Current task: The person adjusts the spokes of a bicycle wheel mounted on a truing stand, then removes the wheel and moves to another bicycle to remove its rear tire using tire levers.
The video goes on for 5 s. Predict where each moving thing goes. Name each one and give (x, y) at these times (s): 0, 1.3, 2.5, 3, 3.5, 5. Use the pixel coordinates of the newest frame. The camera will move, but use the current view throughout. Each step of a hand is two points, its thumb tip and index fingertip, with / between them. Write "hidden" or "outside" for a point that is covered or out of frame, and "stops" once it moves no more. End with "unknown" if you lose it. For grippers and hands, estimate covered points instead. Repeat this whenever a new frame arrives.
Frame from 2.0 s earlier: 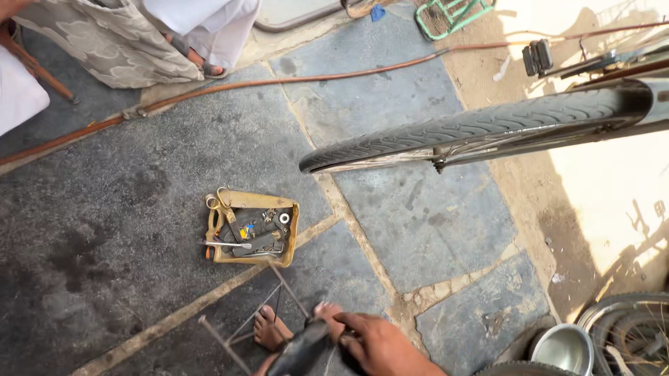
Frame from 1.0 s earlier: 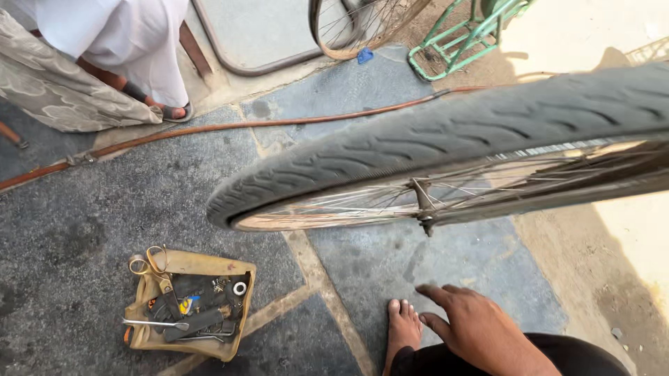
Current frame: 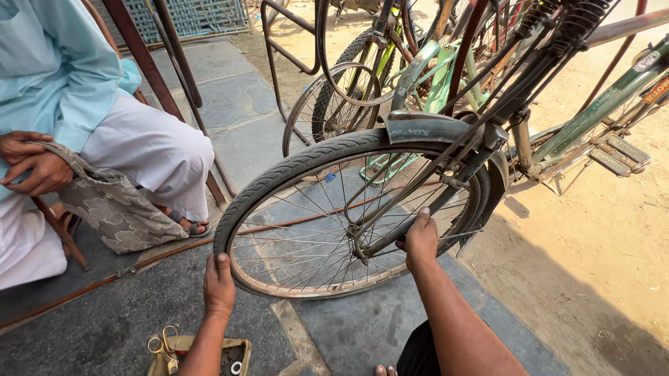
bicycle front wheel with grey tire: (353, 217) (355, 236) (342, 227) stops
left hand: (223, 255)/(222, 253) (238, 255)/(231, 234) stops
right hand: (425, 209)/(414, 221) (256, 270)/(259, 242) (247, 267)/(259, 248) stops

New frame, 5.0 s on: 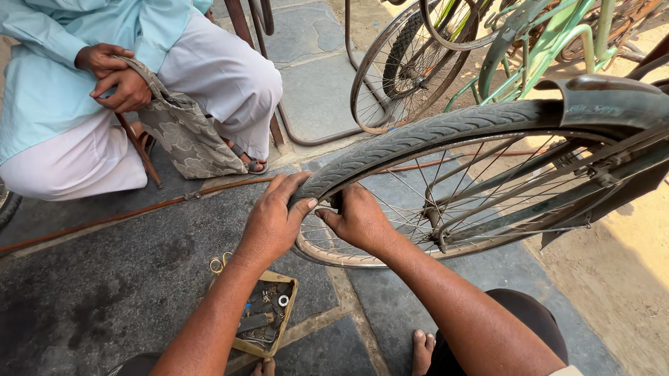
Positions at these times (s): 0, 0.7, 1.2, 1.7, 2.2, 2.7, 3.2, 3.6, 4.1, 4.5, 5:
bicycle front wheel with grey tire: (434, 188) (433, 187) (432, 185) (430, 184) (410, 186) (367, 204) stops
yellow plastic tool box: (259, 313) (259, 313) (259, 313) (259, 313) (259, 313) (259, 313) (259, 313) (259, 313) (259, 313) (210, 280) (153, 344)
steel tire lever: hidden hidden (217, 315) (217, 315) (217, 315) (217, 315) (222, 322) (254, 331) hidden hidden hidden
small metal valve piece: (326, 208) hidden hidden (328, 204) (310, 242) (295, 272) (283, 297) (283, 297) (283, 297) (283, 297) hidden
left hand: (314, 201)/(306, 175) (314, 201)/(306, 174) (317, 221)/(328, 215) (315, 202)/(330, 187) (341, 293)/(343, 296) (318, 318)/(318, 314) (225, 316)/(223, 317) (247, 349)/(250, 341) (250, 342)/(250, 344) (239, 353)/(238, 353) (178, 333)/(176, 333)
right hand: (317, 216)/(333, 198) (327, 201)/(331, 193) (334, 205)/(334, 194) (342, 206)/(340, 190) (343, 223)/(342, 187) (354, 251)/(345, 221) (347, 252)/(340, 223) (347, 253)/(340, 225) (347, 252)/(339, 225) (344, 250)/(337, 223) (352, 252)/(348, 224)

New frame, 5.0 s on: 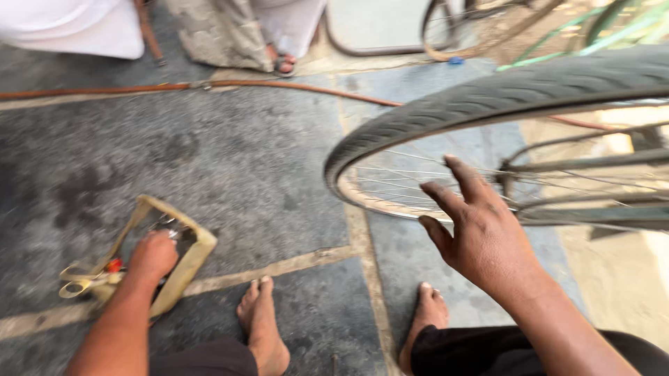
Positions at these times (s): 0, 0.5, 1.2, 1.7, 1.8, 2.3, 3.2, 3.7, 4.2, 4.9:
bicycle front wheel with grey tire: (507, 146) (507, 146) (536, 156) (531, 161) (528, 159) (549, 157) (547, 153) (559, 166) (549, 166) (539, 170)
left hand: (177, 240)/(175, 239) (323, 259)/(311, 235) (557, 158)/(491, 102) (442, 155)/(408, 136) (420, 171)/(393, 135) (627, 171)/(531, 115) (379, 165)/(355, 155) (413, 182)/(379, 161) (345, 180)/(342, 174) (440, 148)/(417, 153)
right hand: (429, 214)/(433, 178) (494, 232)/(496, 234) (490, 212)/(488, 221) (479, 223)/(481, 231) (479, 222)/(480, 230) (496, 221)/(498, 229) (489, 222)/(530, 181) (487, 169)/(557, 124) (495, 165)/(566, 79) (560, 139)/(635, 132)

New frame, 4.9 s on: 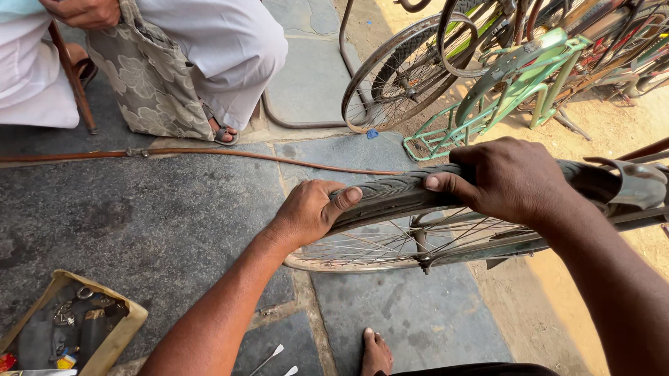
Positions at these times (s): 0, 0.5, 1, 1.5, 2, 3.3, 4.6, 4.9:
bicycle front wheel with grey tire: (439, 214) (426, 217) (428, 219) (451, 212) (442, 212) (424, 210) (436, 217) (405, 213)
left hand: (357, 199)/(345, 204) (327, 204)/(319, 199) (273, 255)/(269, 235) (412, 229)/(378, 183) (362, 212)/(336, 193) (284, 245)/(280, 233) (358, 202)/(339, 196) (268, 209)/(270, 207)
right hand: (427, 190)/(469, 185) (437, 190)/(480, 167) (509, 243)/(482, 248) (510, 224)/(490, 228) (495, 214)/(533, 198) (490, 230)/(471, 237) (425, 185)/(467, 181) (429, 176)/(463, 170)

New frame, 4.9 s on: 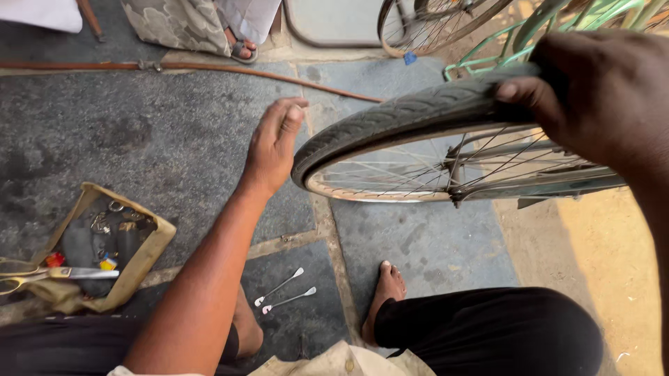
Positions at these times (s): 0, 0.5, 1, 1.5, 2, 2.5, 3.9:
bicycle front wheel with grey tire: (460, 141) (455, 138) (472, 142) (463, 142) (479, 138) (503, 149) (519, 148)
steel tire lever: (279, 286) (292, 276) (337, 226) (324, 165) (354, 167) (381, 174) (379, 169)
left hand: (294, 127)/(296, 126) (280, 282)/(280, 280) (335, 234)/(326, 238) (323, 168)/(325, 174) (350, 171)/(345, 188) (374, 164)/(382, 178) (362, 153)/(362, 176)
right hand: (505, 91)/(551, 87) (505, 96)/(493, 97) (384, 145)/(436, 104) (381, 127)/(432, 110) (374, 124)/(426, 101) (378, 99)/(422, 98) (381, 92)/(420, 100)

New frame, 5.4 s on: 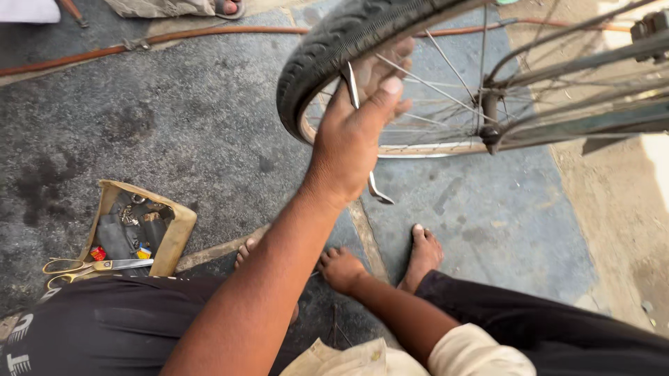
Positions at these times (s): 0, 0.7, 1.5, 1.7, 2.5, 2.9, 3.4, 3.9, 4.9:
bicycle front wheel with grey tire: (481, 73) (559, 58) (487, 107) (474, 98) (468, 90) (496, 87) (513, 93) (522, 92) (485, 103)
steel tire lever: (363, 131) (364, 151) (369, 174) (368, 175) (365, 177) (372, 139) (367, 138) (369, 149) (374, 170)
steel tire lever: (317, 272) (401, 233) hidden (498, 39) (467, 147) (453, 199) (472, 142) (502, 102) hidden
left hand: (391, 87)/(397, 49) (397, 104)/(408, 68) (392, 150)/(399, 80) (392, 158)/(399, 85) (384, 165)/(403, 98) (389, 112)/(396, 111) (391, 112)/(402, 96) (424, 143)/(395, 87) (410, 131)/(419, 93)
right hand: (331, 274)/(327, 266) (409, 234)/(411, 228) (608, 42)/(559, 25) outside (517, 59)/(479, 63) (508, 183)/(489, 101) (493, 145)/(501, 122) (376, 100)/(415, 81) outside

